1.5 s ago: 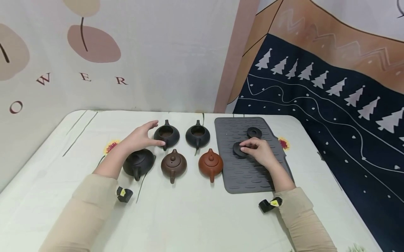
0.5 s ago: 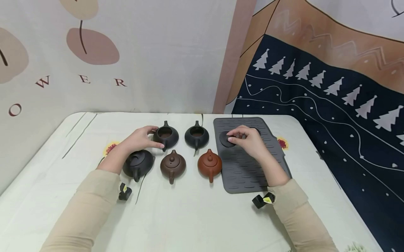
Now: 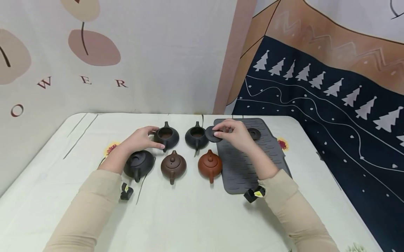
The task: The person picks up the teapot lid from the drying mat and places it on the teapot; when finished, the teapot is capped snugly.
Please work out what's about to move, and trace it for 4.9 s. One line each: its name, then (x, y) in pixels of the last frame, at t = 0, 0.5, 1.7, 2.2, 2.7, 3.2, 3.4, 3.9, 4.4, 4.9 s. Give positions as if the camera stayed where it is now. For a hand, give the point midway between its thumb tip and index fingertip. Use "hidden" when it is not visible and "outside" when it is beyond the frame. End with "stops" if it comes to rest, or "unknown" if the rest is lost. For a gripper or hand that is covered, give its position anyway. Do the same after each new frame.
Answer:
round black teapot lid: (213, 134) (199, 131) (171, 128) (167, 128) (165, 130) (164, 133) stops
right hand: (208, 132) (193, 128) (163, 125) (159, 125) (158, 125) (157, 129) (157, 130) (161, 125) (167, 121) (181, 123)

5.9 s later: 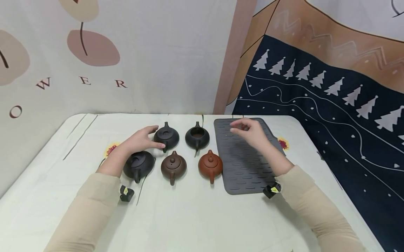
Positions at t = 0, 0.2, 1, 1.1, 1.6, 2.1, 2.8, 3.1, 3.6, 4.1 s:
round black teapot lid: (254, 134) (254, 134) (254, 134) (254, 134) (254, 134) (254, 134) (254, 133) (253, 134) (250, 132) (241, 130)
left hand: (156, 135) (157, 131) (182, 133) (183, 134) (187, 136) stops
right hand: (226, 127) (233, 128) (252, 128) (253, 128) (252, 131) (250, 133) (251, 133) (250, 133) (246, 131) (237, 129)

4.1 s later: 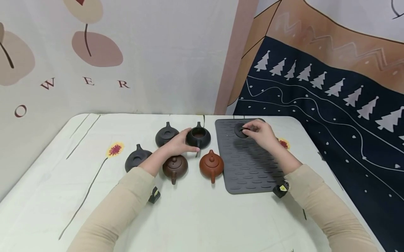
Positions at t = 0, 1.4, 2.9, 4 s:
round black teapot lid: (242, 130) (210, 126) (199, 131) (198, 132)
right hand: (238, 129) (206, 123) (193, 129) (197, 127)

